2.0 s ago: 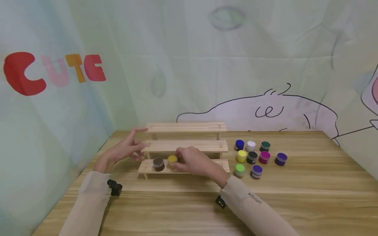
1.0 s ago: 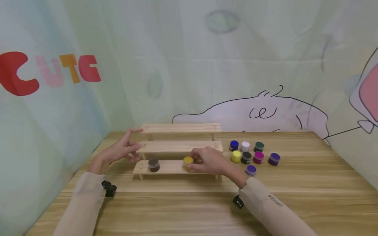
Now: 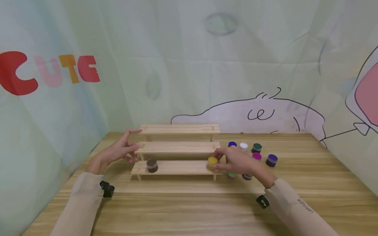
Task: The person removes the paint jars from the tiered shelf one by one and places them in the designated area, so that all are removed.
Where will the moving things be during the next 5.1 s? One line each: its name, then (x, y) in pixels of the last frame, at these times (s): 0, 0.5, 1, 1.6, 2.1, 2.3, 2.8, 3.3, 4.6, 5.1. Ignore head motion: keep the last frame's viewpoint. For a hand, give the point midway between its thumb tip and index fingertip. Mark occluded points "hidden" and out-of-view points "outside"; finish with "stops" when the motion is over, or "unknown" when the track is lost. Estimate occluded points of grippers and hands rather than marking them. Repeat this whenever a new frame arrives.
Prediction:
ochre yellow paint jar: (213, 163) (228, 163) (251, 162) (260, 167) (260, 170) stops
right hand: (205, 163) (222, 162) (242, 162) (251, 167) (252, 171) (252, 170) (252, 168) (246, 165) (218, 159) (204, 159)

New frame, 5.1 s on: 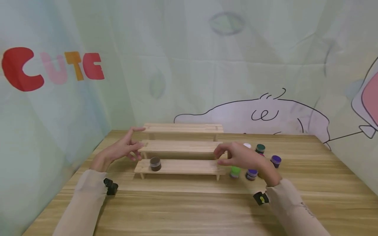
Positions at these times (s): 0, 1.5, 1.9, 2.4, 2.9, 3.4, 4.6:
brown paint jar: (155, 164) (155, 164) (155, 164) (156, 164) (156, 164) (166, 163) (193, 163)
right hand: (208, 159) (172, 165) (163, 165) (149, 164) (147, 164) (157, 164) (185, 163)

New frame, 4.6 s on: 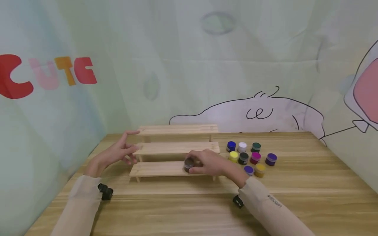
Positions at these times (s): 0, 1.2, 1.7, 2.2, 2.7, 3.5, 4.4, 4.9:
brown paint jar: (190, 165) (214, 164) (226, 164) (244, 165) (255, 165) (270, 166) (275, 170) (275, 170)
right hand: (181, 165) (205, 164) (217, 165) (235, 166) (245, 163) (259, 166) (265, 169) (264, 169)

